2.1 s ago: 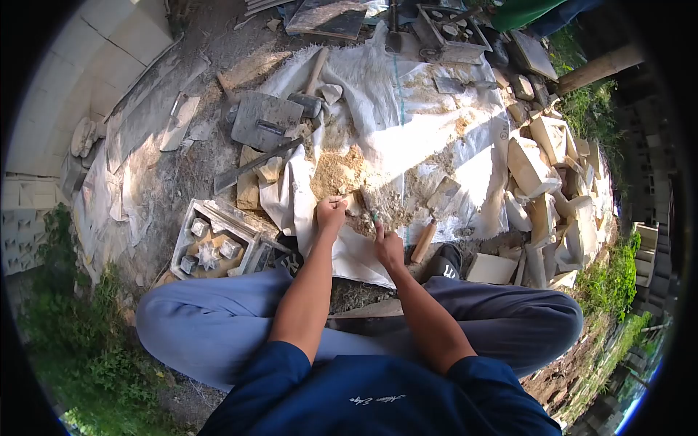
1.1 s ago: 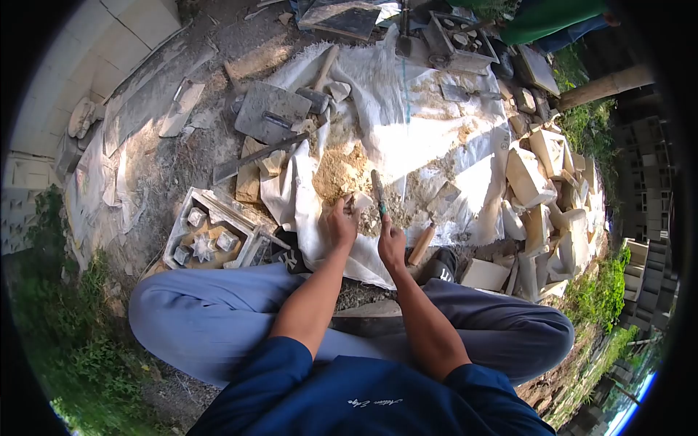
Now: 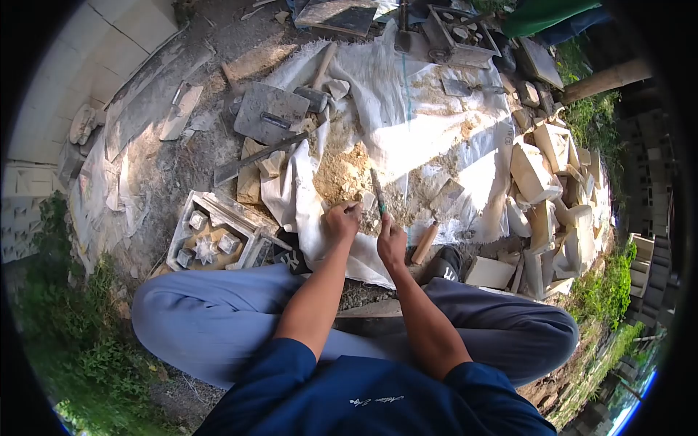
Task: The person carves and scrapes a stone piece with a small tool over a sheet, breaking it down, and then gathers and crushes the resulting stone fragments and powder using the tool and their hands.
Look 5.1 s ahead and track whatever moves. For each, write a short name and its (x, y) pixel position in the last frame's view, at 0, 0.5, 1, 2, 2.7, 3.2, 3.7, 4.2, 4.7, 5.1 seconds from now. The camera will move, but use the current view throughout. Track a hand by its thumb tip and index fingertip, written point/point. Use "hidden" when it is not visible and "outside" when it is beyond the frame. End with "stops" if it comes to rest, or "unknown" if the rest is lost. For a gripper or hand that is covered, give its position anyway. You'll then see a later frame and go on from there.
green-handled metal scraper: (380, 198) (383, 197) (379, 202) (384, 202) (397, 190) (393, 193) (392, 191) (381, 197) (380, 198) (375, 211)
right hand: (383, 214)/(383, 236) (389, 211)/(388, 235) (385, 216)/(387, 238) (390, 218)/(390, 238) (397, 206)/(393, 229) (393, 208)/(391, 234) (394, 207)/(388, 231) (388, 212)/(387, 239) (382, 215)/(383, 240) (378, 220)/(379, 245)

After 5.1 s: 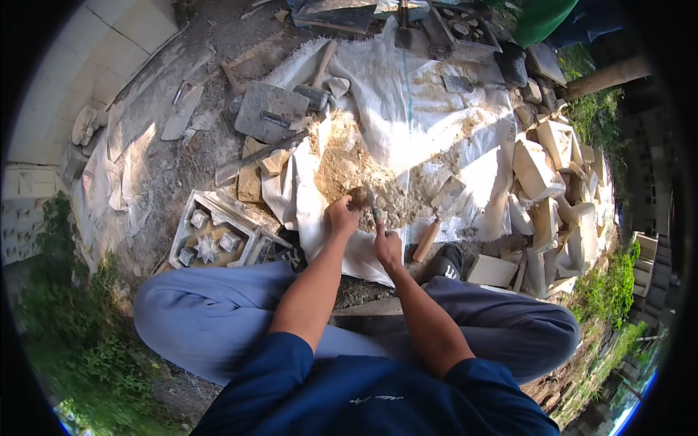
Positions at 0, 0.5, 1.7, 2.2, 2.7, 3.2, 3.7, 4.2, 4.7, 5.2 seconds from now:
green-handled metal scraper: (375, 209) (375, 214) (385, 201) (404, 201) (387, 209) (427, 191) (428, 193) (419, 191) (407, 191) (395, 188)
left hand: (358, 206)/(355, 205) (354, 204)/(352, 201) (365, 202)/(359, 201) (364, 203)/(358, 202) (365, 202)/(358, 201) (410, 269)/(401, 242) (401, 239)/(393, 230) (389, 223)/(386, 216) (372, 225)/(370, 228) (378, 232)/(371, 226)
right hand: (378, 218)/(380, 243) (380, 223)/(384, 248) (391, 213)/(385, 241) (405, 215)/(398, 239) (392, 221)/(390, 246) (431, 202)/(423, 228) (431, 205)/(422, 231) (424, 205)/(414, 227) (407, 204)/(400, 228) (382, 206)/(384, 215)

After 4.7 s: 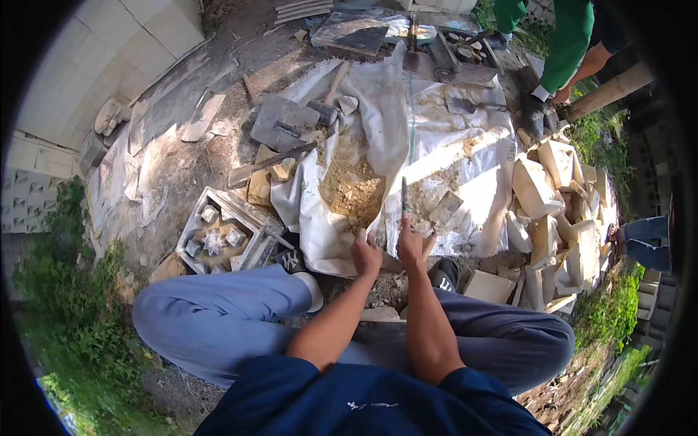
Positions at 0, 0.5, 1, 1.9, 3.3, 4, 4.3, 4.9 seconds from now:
green-handled metal scraper: (405, 203) (394, 200) (411, 200) (429, 205) (400, 228) (384, 239) (387, 239) (377, 237)
left hand: (369, 232)/(367, 235) (374, 239)/(369, 233) (369, 286)/(372, 247) (351, 249)/(336, 225) (357, 233)/(354, 216) (361, 228)/(358, 224) (363, 228)/(359, 225) (358, 233)/(357, 225)
right hand: (404, 214)/(397, 238) (381, 216)/(383, 225) (399, 217)/(401, 225) (411, 219)/(414, 227) (395, 242)/(395, 258) (385, 253)/(385, 270) (386, 252)/(389, 270) (379, 247)/(388, 269)

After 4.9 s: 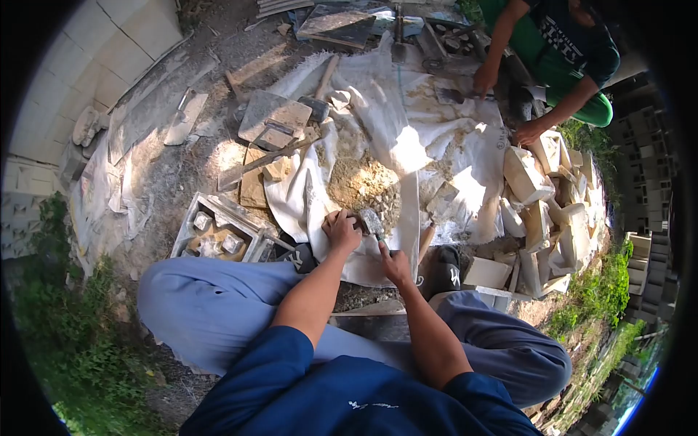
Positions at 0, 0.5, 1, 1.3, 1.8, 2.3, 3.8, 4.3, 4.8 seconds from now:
green-handled metal scraper: (377, 232) (374, 234) (379, 225) (385, 223) (391, 225) (417, 196) (387, 222) (386, 224) (383, 227)
right hand: (381, 242)/(391, 263) (382, 240)/(386, 261) (382, 236)/(384, 261) (388, 234)/(386, 256) (395, 237)/(390, 263) (414, 214)/(406, 236) (391, 233)/(390, 252) stops

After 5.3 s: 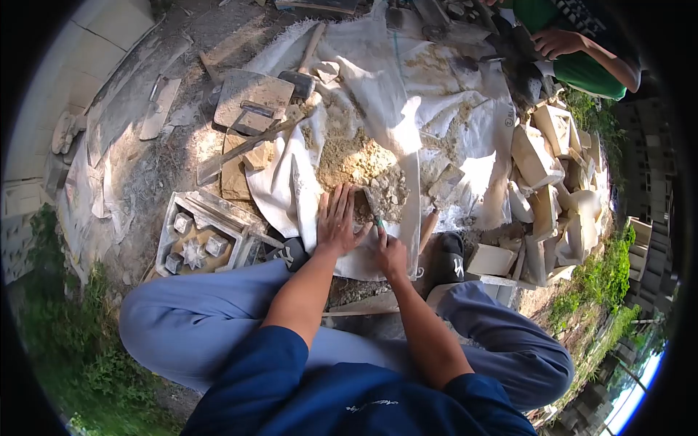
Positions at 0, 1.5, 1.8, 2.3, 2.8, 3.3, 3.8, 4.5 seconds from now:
green-handled metal scraper: (376, 215) (376, 210) (404, 203) (457, 186) (472, 178) (425, 184) (378, 184) (351, 192)
wide scraper with wooden handle: (438, 206) (438, 206) (438, 206) (438, 205) (439, 185) (408, 185) (409, 183) (424, 187)
left hand: (369, 223)/(350, 188) (374, 223)/(348, 185) (371, 211)/(364, 185) (439, 232)/(434, 218) (446, 213)/(434, 202) (404, 195)/(397, 180) (387, 197)/(387, 201) (356, 206)/(358, 208)
right hand: (381, 228)/(385, 246) (383, 224)/(383, 247) (408, 218)/(403, 244) (461, 202)/(456, 231) (474, 197)/(460, 223) (429, 200)/(422, 226) (391, 207)/(387, 218) (405, 204)/(413, 203)

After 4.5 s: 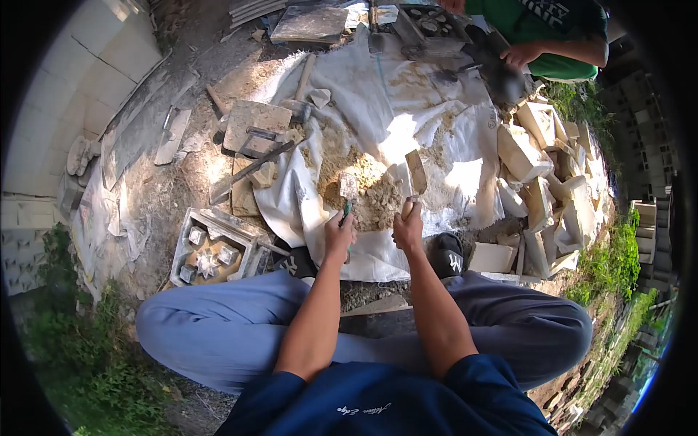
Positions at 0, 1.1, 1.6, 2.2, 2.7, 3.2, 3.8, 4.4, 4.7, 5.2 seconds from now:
green-handled metal scraper: (347, 201) (365, 202) (367, 205) (365, 206) (368, 204) (366, 204) (373, 203) stops
wide scraper with wooden handle: (414, 192) (394, 204) stops
left hand: (352, 213)/(355, 214) (365, 214)/(359, 219) (365, 217)/(359, 224) (363, 216)/(356, 222) (365, 215)/(357, 222) (364, 214)/(355, 221) (369, 218)/(361, 224) (375, 218)/(367, 222) stops
right hand: (397, 208)/(405, 207) (390, 218)/(391, 225) (390, 218)/(392, 226) stops

